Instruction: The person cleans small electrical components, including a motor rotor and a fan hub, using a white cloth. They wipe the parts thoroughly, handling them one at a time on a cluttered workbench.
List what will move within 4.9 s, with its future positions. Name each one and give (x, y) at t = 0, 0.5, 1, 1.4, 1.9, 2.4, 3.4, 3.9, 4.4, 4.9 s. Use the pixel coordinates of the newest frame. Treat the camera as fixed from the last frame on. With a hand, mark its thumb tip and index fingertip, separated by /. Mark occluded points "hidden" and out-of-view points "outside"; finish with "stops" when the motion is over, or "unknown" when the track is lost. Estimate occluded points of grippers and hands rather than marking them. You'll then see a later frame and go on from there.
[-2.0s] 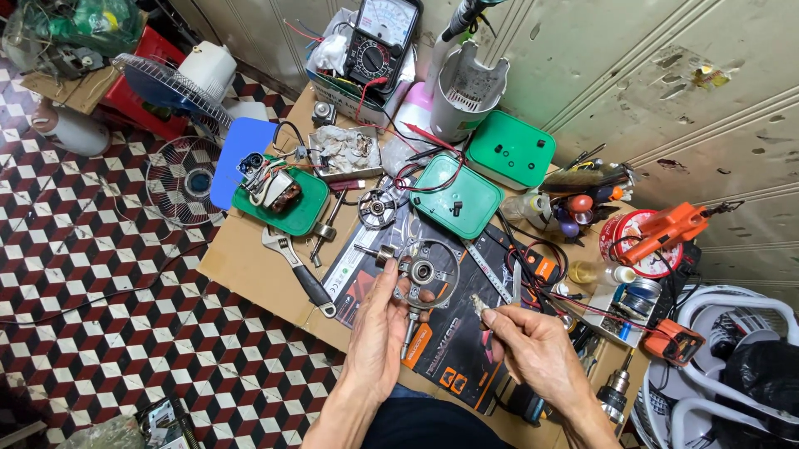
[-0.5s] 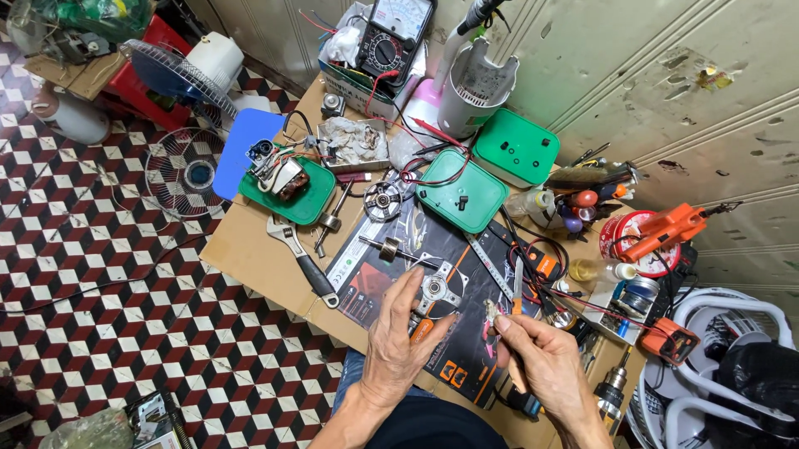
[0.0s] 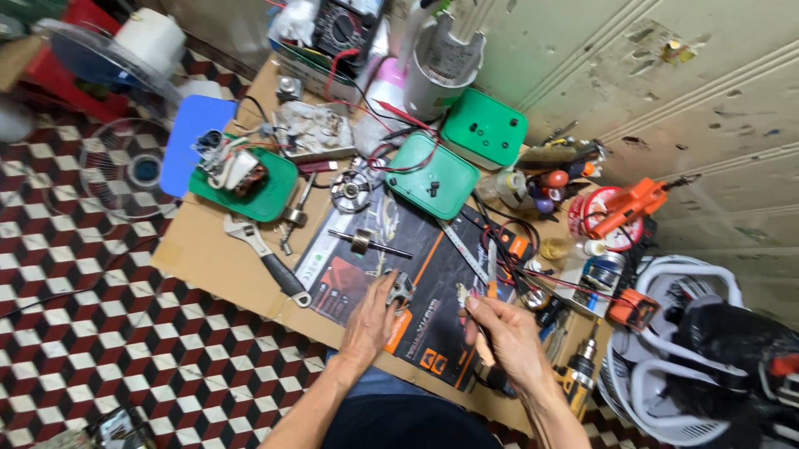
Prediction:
round metal motor end cover: (401, 289) (388, 283) stops
small stained white cloth: (463, 296) (459, 294) (439, 263) (432, 246) (428, 242) (438, 240) (439, 250) (420, 283) (398, 269) (388, 243)
left hand: (398, 304)/(391, 269) (374, 305)/(379, 271) (370, 280)/(356, 247) (335, 225)/(331, 213) (342, 210)/(345, 157) (344, 271)/(340, 259) (327, 337)/(324, 327) (392, 301)/(395, 280) (386, 292)/(395, 262) (349, 235)/(366, 222)
right hand: (474, 302)/(461, 317) (466, 299)/(454, 315) (445, 267)/(434, 279) (437, 252)/(426, 263) (431, 246)/(423, 256) (440, 244)/(432, 251) (439, 269)/(443, 262) (426, 310)/(428, 292) (407, 293)/(404, 266) (395, 265)/(368, 272)

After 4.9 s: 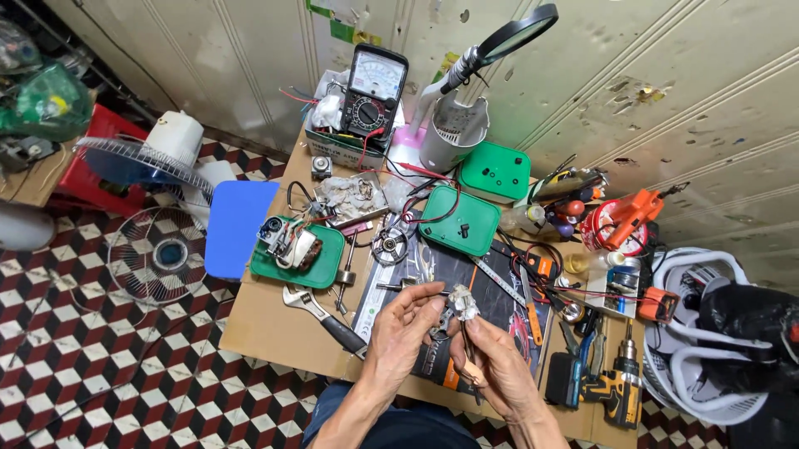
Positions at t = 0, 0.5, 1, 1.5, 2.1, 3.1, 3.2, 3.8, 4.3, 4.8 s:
small stained white cloth: (463, 303) (427, 295) (418, 261) (445, 262) (460, 288) (461, 274) (462, 273) (459, 277) (466, 275) (476, 276)
metal tweezers: (469, 352) (464, 333) (459, 314) (481, 274) (485, 285) (495, 280) (495, 280) (490, 277) (502, 280) (508, 282)
left hand: (438, 306)/(442, 289) (415, 296)/(425, 289) (402, 263)/(410, 257) (441, 271)/(427, 234) (454, 289)/(453, 272) (439, 276)/(442, 263) (436, 271)/(449, 265) (443, 273)/(458, 272) (444, 273)/(452, 271) (437, 262)/(448, 261)
right hand: (476, 322)/(451, 331) (433, 319)/(424, 318) (436, 318)/(443, 298) (461, 276)/(463, 275) (469, 297)/(464, 297) (474, 282)/(472, 280) (474, 280)/(474, 277) (474, 281)/(465, 285) (484, 280)/(478, 279) (492, 283)/(486, 281)

